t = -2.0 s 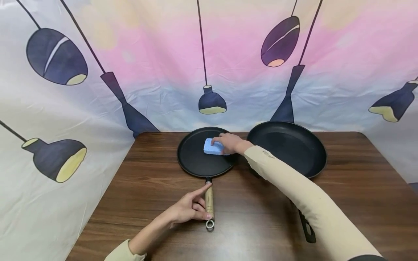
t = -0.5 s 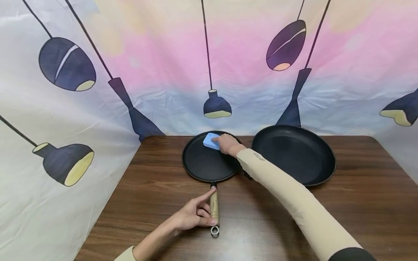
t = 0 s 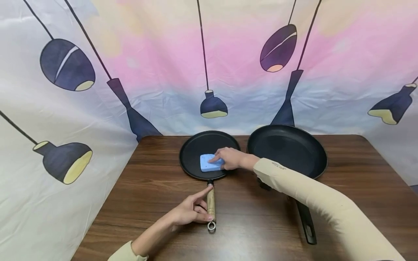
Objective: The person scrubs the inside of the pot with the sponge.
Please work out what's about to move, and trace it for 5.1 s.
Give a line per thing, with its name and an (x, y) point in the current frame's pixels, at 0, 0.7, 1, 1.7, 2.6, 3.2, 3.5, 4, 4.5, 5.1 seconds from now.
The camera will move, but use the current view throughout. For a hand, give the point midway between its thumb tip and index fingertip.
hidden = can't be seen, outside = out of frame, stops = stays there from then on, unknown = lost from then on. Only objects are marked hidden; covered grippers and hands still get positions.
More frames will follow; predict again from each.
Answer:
light blue sponge: (212, 162) (209, 155) (205, 144) (205, 141) (209, 166) (199, 165) (192, 150) (201, 144) (206, 162) (209, 166)
right hand: (209, 164) (205, 159) (202, 146) (202, 143) (205, 169) (197, 166) (190, 152) (199, 145) (204, 165) (206, 168)

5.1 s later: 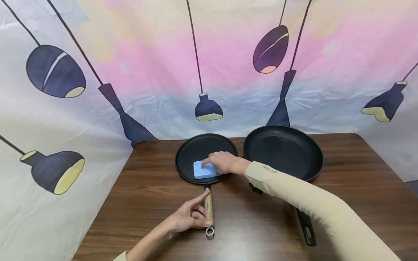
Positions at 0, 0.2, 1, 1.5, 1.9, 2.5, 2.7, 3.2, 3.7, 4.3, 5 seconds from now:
light blue sponge: (205, 170) (204, 161) (205, 143) (211, 160) (213, 165) (212, 145) (217, 149) (213, 164) (193, 168) (196, 143) (214, 145)
right hand: (202, 171) (201, 164) (203, 145) (209, 163) (210, 167) (210, 148) (213, 152) (210, 168) (190, 172) (192, 146) (210, 148)

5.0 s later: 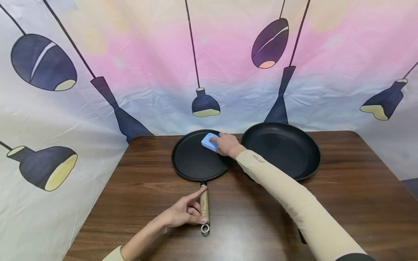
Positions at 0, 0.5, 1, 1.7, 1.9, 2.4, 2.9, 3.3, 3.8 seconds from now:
light blue sponge: (211, 142) (211, 157) (235, 136) (271, 132) (276, 130) (290, 132) (306, 143) (316, 161) (293, 172)
left hand: (201, 202) (201, 202) (205, 202) (289, 213) (297, 216) stops
right hand: (207, 145) (208, 161) (231, 139) (269, 134) (273, 132) (287, 132) (305, 142) (310, 163) (282, 173)

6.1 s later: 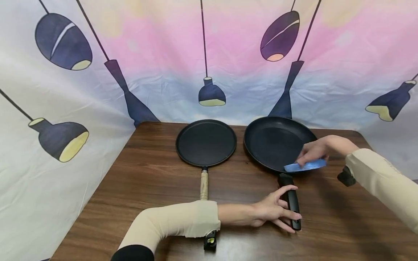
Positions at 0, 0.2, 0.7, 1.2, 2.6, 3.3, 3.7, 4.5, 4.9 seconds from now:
light blue sponge: hidden (290, 165) (261, 150) (268, 131) (271, 135) (272, 159) (268, 144) (274, 160) (273, 154)

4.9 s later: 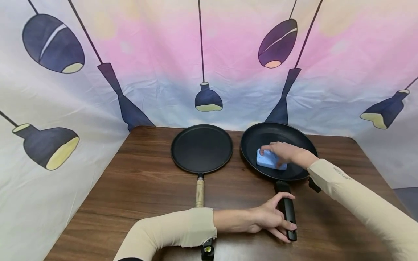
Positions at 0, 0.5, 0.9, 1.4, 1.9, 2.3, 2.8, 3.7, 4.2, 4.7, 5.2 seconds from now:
light blue sponge: (270, 159) (268, 139) (276, 160) (276, 156) (275, 139) (282, 156) (281, 148) (286, 163) (286, 146) (276, 153) (264, 162)
right hand: (265, 162) (263, 141) (268, 162) (269, 158) (270, 140) (274, 158) (275, 151) (280, 165) (281, 148) unknown

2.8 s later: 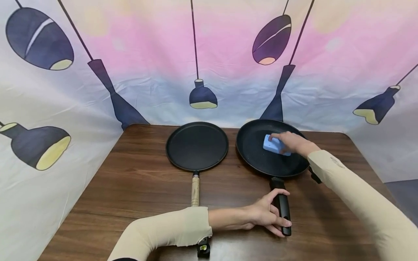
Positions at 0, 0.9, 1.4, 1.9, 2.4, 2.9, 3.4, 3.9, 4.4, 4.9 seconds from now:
light blue sponge: (276, 145) (281, 159) (281, 143) (271, 150) (259, 159) (252, 136) (282, 130) (297, 141) (290, 153) (281, 169)
right hand: (270, 148) (274, 162) (276, 145) unknown

